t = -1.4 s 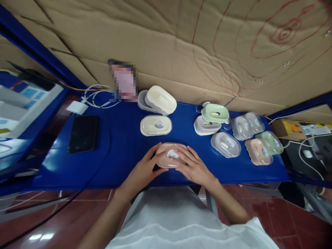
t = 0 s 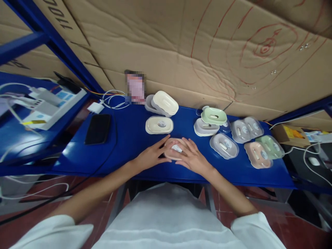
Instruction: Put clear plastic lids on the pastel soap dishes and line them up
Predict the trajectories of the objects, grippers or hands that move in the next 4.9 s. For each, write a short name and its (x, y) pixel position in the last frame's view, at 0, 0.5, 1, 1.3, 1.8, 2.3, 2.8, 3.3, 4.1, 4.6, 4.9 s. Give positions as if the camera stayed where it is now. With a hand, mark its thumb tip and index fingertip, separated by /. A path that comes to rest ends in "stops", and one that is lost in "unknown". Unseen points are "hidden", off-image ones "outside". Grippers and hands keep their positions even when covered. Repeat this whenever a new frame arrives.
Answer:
peach soap dish: (174, 149) (178, 143) (180, 140) (180, 135) (182, 133) (185, 130) (186, 125) (187, 119) stops
clear plastic lid: (175, 147) (179, 142) (181, 139) (181, 134) (183, 132) (186, 129) (186, 123) (187, 117) stops
cream soap dish base: (165, 103) (165, 103) (165, 103) (165, 103) (165, 103) (165, 103) (165, 101) (177, 147) (176, 149) hidden hidden
cream soap dish base: (159, 126) (159, 126) (159, 126) (159, 126) (159, 126) (159, 125) (163, 133) (158, 127) (155, 127) stops
clear plastic lid: (160, 124) (160, 124) (160, 124) (160, 124) (160, 124) (160, 123) (164, 132) (159, 121) (139, 145) stops
lavender-grey soap dish: (157, 109) (157, 109) (157, 109) (157, 109) (157, 109) (157, 109) (157, 109) (157, 109) (177, 129) (178, 147) (168, 146)
left hand: (170, 160)/(175, 142) (148, 109)/(141, 95) (144, 99)/(133, 87) (163, 125)/(165, 114) (163, 133)/(168, 125) (164, 131)/(167, 124) (161, 140)/(167, 130) (159, 126)/(159, 117) (158, 157)/(162, 147) (164, 155)/(169, 147) (143, 152)/(138, 136)
right hand: (176, 162)/(171, 150) (177, 156)/(175, 145) (180, 150)/(179, 140) (181, 146)/(178, 135) (183, 143)/(180, 131) (180, 138)/(184, 123) (171, 113)/(170, 110) (187, 160)/(182, 154) (185, 142)/(180, 135) (185, 160)/(179, 154) (176, 159)/(170, 151)

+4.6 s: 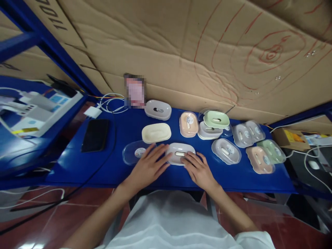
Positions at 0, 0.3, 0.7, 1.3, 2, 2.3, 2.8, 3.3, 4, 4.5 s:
cream soap dish base: (156, 133) (156, 133) (156, 133) (156, 133) (155, 133) (164, 144) (165, 158) hidden hidden hidden
clear plastic lid: (137, 152) (137, 152) (169, 156) (161, 159) (132, 153) (129, 135) stops
lavender-grey soap dish: (179, 154) (169, 153) (169, 158) (160, 161) (132, 155) (129, 138) stops
lavender-grey soap dish: (158, 110) (158, 110) (158, 110) (158, 110) (158, 110) (158, 110) (169, 126) (171, 156) (158, 164) (164, 160)
clear plastic lid: hidden hidden hidden hidden hidden hidden (153, 120) (153, 120) (167, 138) (165, 158)
left hand: (165, 163)/(171, 154) (144, 161)/(138, 144) (171, 167)/(174, 150) (159, 172)/(160, 154) (136, 163)/(131, 147) (150, 151)/(154, 139) (154, 168)/(160, 161) (162, 166)/(169, 159) (152, 176)/(154, 166) (157, 171)/(160, 156)
right hand: (187, 166)/(180, 160) (178, 166)/(172, 158) (175, 167)/(170, 155) (170, 171)/(161, 165) (163, 144)/(158, 137) (169, 143)/(166, 140) (172, 138)/(170, 134) (175, 170)/(172, 165) (166, 147)/(168, 138) (168, 173)/(159, 165)

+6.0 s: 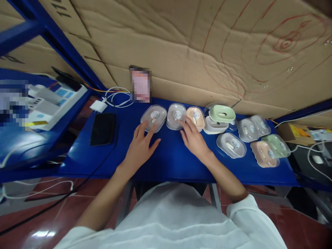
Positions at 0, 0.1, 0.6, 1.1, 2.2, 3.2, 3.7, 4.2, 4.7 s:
peach soap dish: (196, 118) (194, 119) (193, 133) (191, 122) stops
clear plastic lid: (196, 116) (195, 117) (194, 131) (192, 120) stops
clear plastic lid: (154, 116) (157, 111) (158, 108) stops
lavender-grey soap dish: (154, 118) (156, 113) (164, 111) stops
lavender-grey soap dish: (215, 125) (215, 125) (215, 125) (187, 145) (178, 151) stops
cream soap dish base: (214, 132) (214, 132) (210, 142) (207, 152) hidden hidden hidden hidden hidden
clear plastic lid: hidden hidden (214, 107) (214, 107) (214, 107) (211, 128) (178, 147) stops
green soap dish: (222, 113) (222, 113) (222, 113) (222, 113) (220, 119) (220, 127) (219, 131) stops
left hand: (158, 140)/(158, 126) (162, 139)/(162, 125) (188, 156)/(195, 144) (185, 163)/(191, 154) (171, 162)/(176, 159) (170, 160)/(174, 154) (172, 161)/(174, 145) (173, 161)/(175, 145) (173, 159)/(176, 143)
right hand: (183, 132)/(179, 121) (192, 129)/(190, 118) (212, 138)/(211, 128) (193, 166)/(187, 158) (214, 135)/(212, 124) (210, 132)/(205, 130) (183, 159)/(176, 149) (181, 162)/(175, 153) (182, 160)/(176, 150)

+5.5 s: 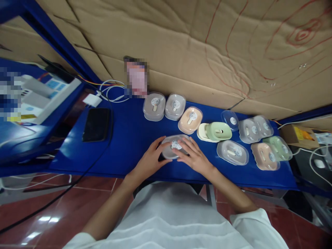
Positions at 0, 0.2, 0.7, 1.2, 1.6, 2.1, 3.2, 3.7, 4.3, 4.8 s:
peach soap dish: (190, 120) (190, 120) (190, 120) (190, 120) (190, 120) (190, 120) (190, 120) (197, 112) (194, 111) (194, 111)
clear plastic lid: (191, 118) (191, 118) (191, 118) (191, 118) (191, 118) (191, 118) (191, 118) (198, 110) (194, 109) (194, 109)
lavender-grey soap dish: (175, 147) (175, 146) (174, 147) (150, 109) (152, 105) (155, 99) stops
clear plastic lid: (176, 145) (176, 144) (175, 145) (150, 107) (152, 102) (155, 96) stops
green soap dish: (219, 131) (219, 131) (219, 131) (219, 131) (219, 120) (218, 122) (174, 146) (177, 146) (180, 145) (180, 144)
cream soap dish base: (204, 132) (204, 132) (204, 132) (204, 132) (209, 127) (190, 151) hidden hidden hidden hidden
left hand: (169, 158)/(171, 142) (169, 158)/(171, 141) (169, 159)/(171, 143) (159, 122)/(141, 108) unknown
right hand: (178, 158)/(172, 150) (179, 157)/(173, 149) (179, 160)/(173, 150) (201, 145)/(204, 136) (206, 135)/(206, 131) (211, 136)/(211, 126) (190, 141)/(186, 134) (194, 125)/(202, 113) (185, 157)/(182, 143) (185, 157)/(180, 146)

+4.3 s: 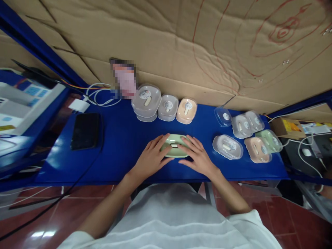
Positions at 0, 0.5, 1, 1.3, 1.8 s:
clear plastic lid: (224, 116) (224, 116) (224, 116) (222, 114) (223, 145)
grey scalloped soap dish with lid: (228, 147) (228, 147) (221, 137) (207, 123) (207, 123)
left hand: (172, 157)/(171, 148) (169, 156)/(171, 148) (165, 156)/(169, 148) (166, 158)/(168, 149) (167, 160)/(170, 153)
right hand: (181, 157)/(177, 143) (181, 157)/(175, 146) (216, 131)/(225, 125) (223, 109)/(221, 108) (217, 152)/(222, 144)

